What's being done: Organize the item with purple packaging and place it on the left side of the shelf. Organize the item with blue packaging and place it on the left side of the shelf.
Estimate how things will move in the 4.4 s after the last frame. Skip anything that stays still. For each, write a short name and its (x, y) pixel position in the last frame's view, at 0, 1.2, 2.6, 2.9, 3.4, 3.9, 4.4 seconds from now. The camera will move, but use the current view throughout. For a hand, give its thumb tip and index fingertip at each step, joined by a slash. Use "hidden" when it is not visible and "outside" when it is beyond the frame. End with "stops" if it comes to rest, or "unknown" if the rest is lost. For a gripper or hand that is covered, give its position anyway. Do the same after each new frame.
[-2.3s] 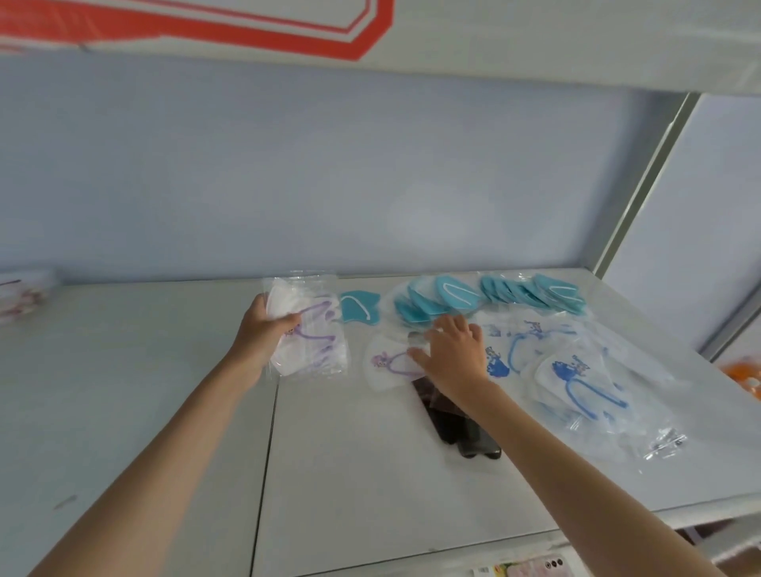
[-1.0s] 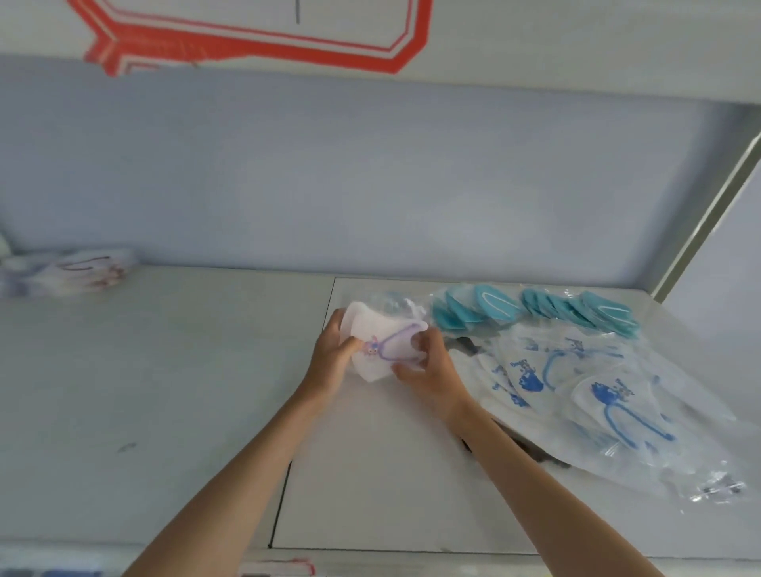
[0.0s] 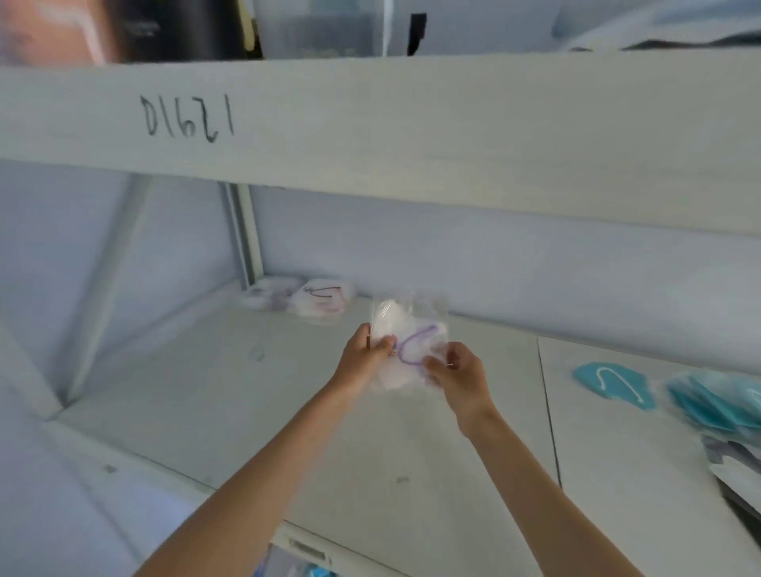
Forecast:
bunch of wrapped white masks with purple print: (408, 344) (279, 285) (281, 290) (281, 290) hidden hidden hidden
left hand: (398, 339)/(390, 340) (252, 274)/(247, 280) (379, 315)/(380, 309) (476, 356)/(472, 352) (644, 409)/(633, 408) outside/(755, 451) outside
right hand: (428, 363)/(434, 358) (278, 286)/(275, 279) (443, 340)/(463, 333) (561, 398)/(576, 390) (753, 456)/(746, 456) outside outside

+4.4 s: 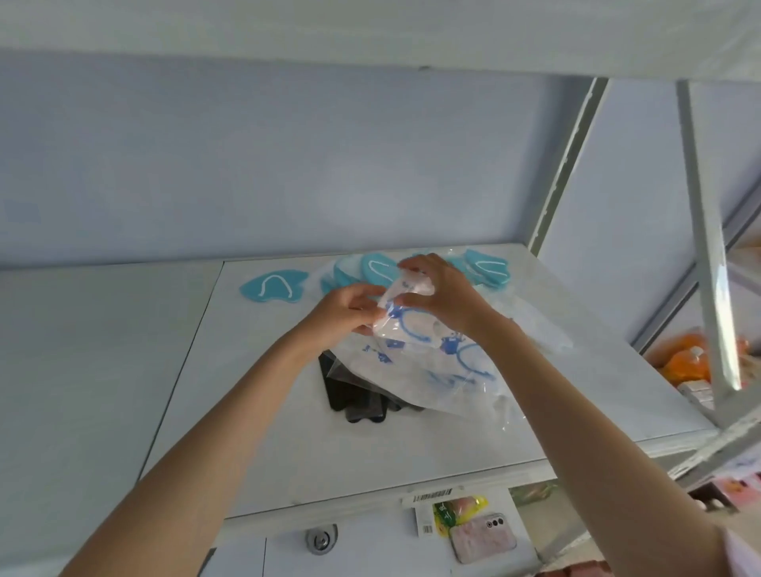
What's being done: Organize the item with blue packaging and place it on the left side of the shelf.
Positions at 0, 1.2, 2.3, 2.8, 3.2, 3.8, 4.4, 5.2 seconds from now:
bunch of wrapped white masks with blue print: (404, 312) (367, 314) (364, 297) (307, 291) (302, 293) (356, 296) (332, 296) (358, 307)
left hand: (384, 311)/(388, 294) (357, 314)/(356, 300) (350, 296)/(343, 285) (299, 296)/(288, 283) (296, 299)/(283, 287) (329, 289)/(331, 289) (298, 295)/(288, 282) (276, 267)/(335, 280)
right hand: (393, 298)/(400, 264) (425, 294)/(452, 273) (388, 293)/(415, 265) (413, 307)/(442, 296) (429, 304)/(441, 303) (377, 295)/(387, 264) (401, 283)/(406, 287) (399, 287)/(405, 285)

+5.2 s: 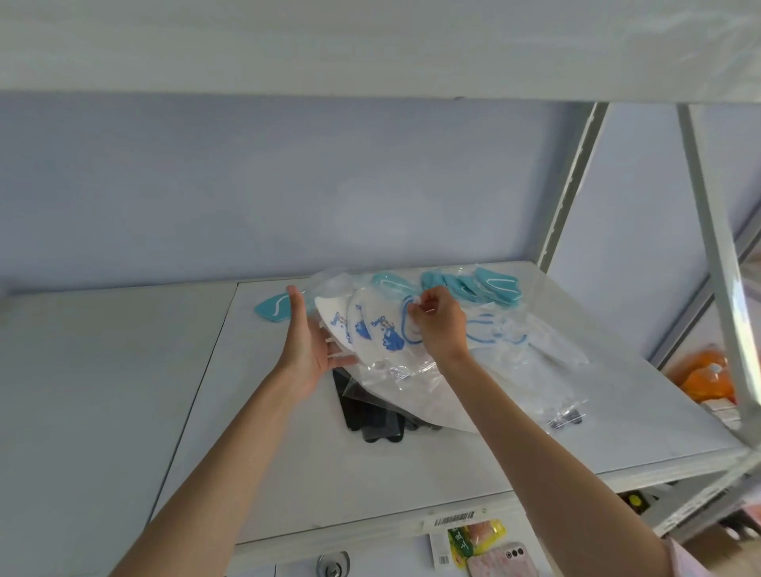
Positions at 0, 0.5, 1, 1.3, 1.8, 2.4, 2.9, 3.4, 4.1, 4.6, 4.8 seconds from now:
bunch of wrapped white masks with blue print: (375, 325) (387, 309) (334, 307) (296, 347) (280, 363) (285, 353) (292, 354) (287, 353) (290, 354) (286, 355) (284, 358)
left hand: (294, 286)/(350, 298) (361, 319)/(354, 297) (312, 325)/(306, 303) (264, 366)/(265, 346) (230, 353)/(234, 328) (215, 334)/(228, 320) (212, 327)/(212, 322) (180, 316)/(187, 317) (254, 286)/(271, 281) (227, 332)/(257, 327) (225, 344)/(252, 332)
right hand: (413, 305)/(419, 303) (428, 291)/(428, 297) (354, 302)/(375, 276) (313, 351)/(321, 331) (288, 376)/(315, 317) (301, 364)/(311, 351) (304, 362)/(313, 335) (311, 366)/(317, 338) (302, 358)/(305, 335) (293, 372)/(308, 331) (293, 379)/(309, 337)

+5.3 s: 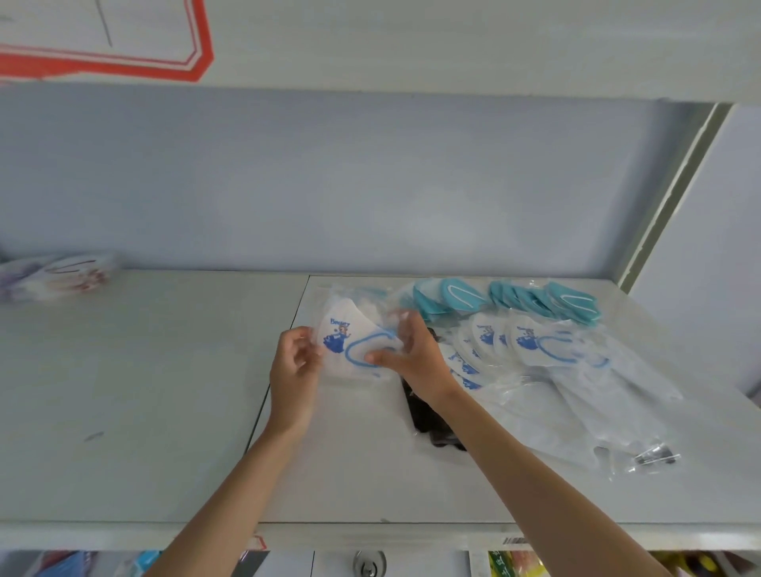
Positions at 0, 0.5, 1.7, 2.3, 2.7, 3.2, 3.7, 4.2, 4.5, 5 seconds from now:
bunch of wrapped white masks with blue print: (357, 338) (355, 346) (345, 344) (346, 358) (350, 345) (349, 346) (358, 341) (370, 312) (402, 316) (394, 325)
left hand: (324, 347)/(315, 334) (334, 364)/(327, 334) (277, 354)/(272, 346) (312, 326)/(324, 312) (317, 315)/(323, 304) (283, 313)/(313, 299) (352, 347)/(341, 344) (360, 312)/(353, 301) (390, 315)/(386, 304) (388, 326)/(381, 316)
right hand: (365, 357)/(385, 326) (376, 359)/(388, 328) (373, 360)/(383, 330) (365, 359)/(371, 335) (373, 347)/(373, 327) (370, 356)/(378, 329) (372, 350)/(383, 331) (556, 309)/(589, 317) (565, 329)/(588, 336) (575, 331)/(599, 329)

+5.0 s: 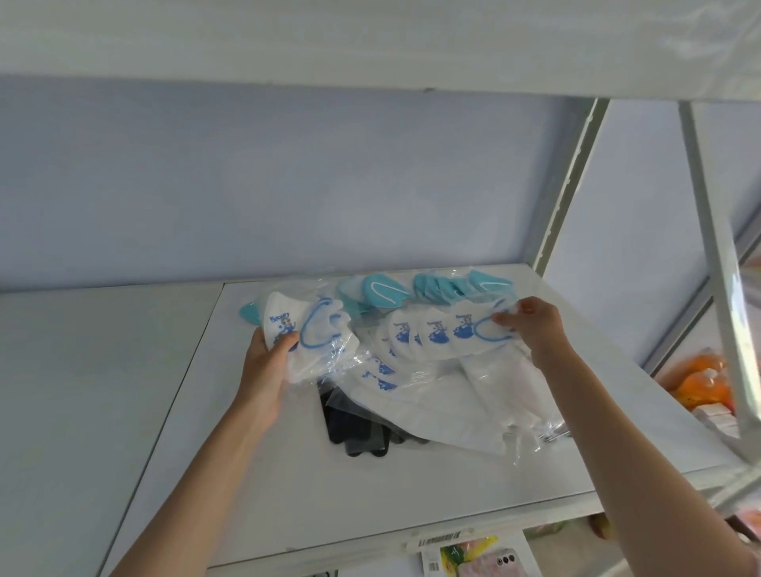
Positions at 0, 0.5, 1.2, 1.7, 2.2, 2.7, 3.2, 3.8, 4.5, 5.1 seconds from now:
bunch of wrapped white masks with blue print: (307, 332) (356, 319) (332, 326) (323, 322) (358, 314) (328, 346) (303, 326) (269, 322) (289, 323) (327, 335)
left hand: (298, 334)/(293, 323) (343, 315)/(340, 312) (327, 324)/(320, 310) (320, 320)/(314, 308) (344, 322)/(338, 304) (313, 355)/(307, 326) (292, 321)/(277, 312) (259, 316)/(243, 312) (279, 317)/(263, 310) (311, 323)/(314, 322)
right hand: (487, 319)/(508, 315) (434, 285)/(444, 278) (462, 331)/(497, 336) (468, 281)/(484, 279) (378, 310)/(407, 299) (337, 361)/(374, 301) (381, 299)/(378, 301) (440, 316)/(458, 298) (390, 341)/(410, 319) (339, 325)/(372, 286)

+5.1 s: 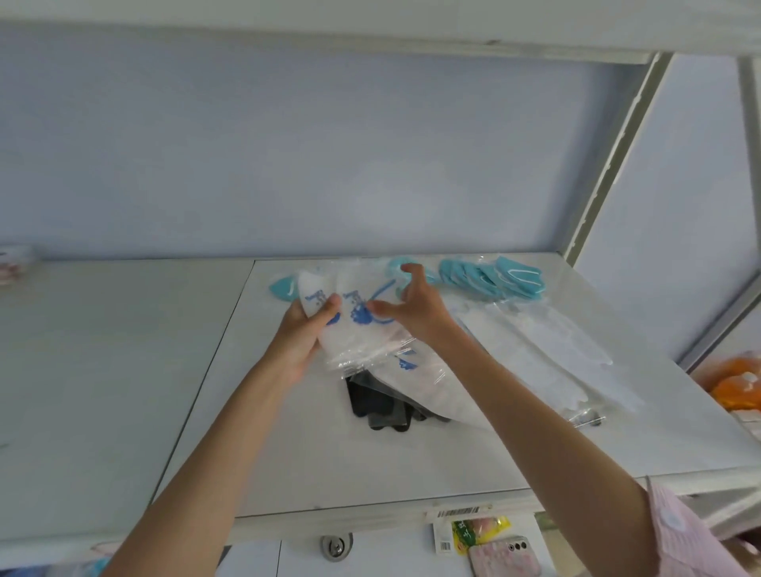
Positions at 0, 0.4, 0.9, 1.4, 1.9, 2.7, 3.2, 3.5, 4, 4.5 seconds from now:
bunch of wrapped white masks with blue print: (354, 312) (299, 317) (290, 314) (279, 313) (289, 312) (284, 315) (347, 304) (312, 300) (280, 297) (283, 300)
left hand: (340, 299)/(342, 299) (291, 314)/(284, 302) (282, 307)/(277, 294) (272, 308)/(266, 295) (282, 308)/(276, 296) (281, 310)/(272, 298) (322, 281)/(328, 283) (313, 304)/(302, 283) (276, 299)/(266, 282) (282, 298)/(275, 284)
right hand: (366, 303)/(400, 267) (431, 331)/(455, 318) (391, 356)/(424, 330) (433, 311)/(421, 288) (408, 320)/(440, 329) (440, 269)/(465, 246) (352, 302)/(380, 276) (385, 275)/(396, 263) (412, 308)/(428, 284) (396, 375)/(420, 343)

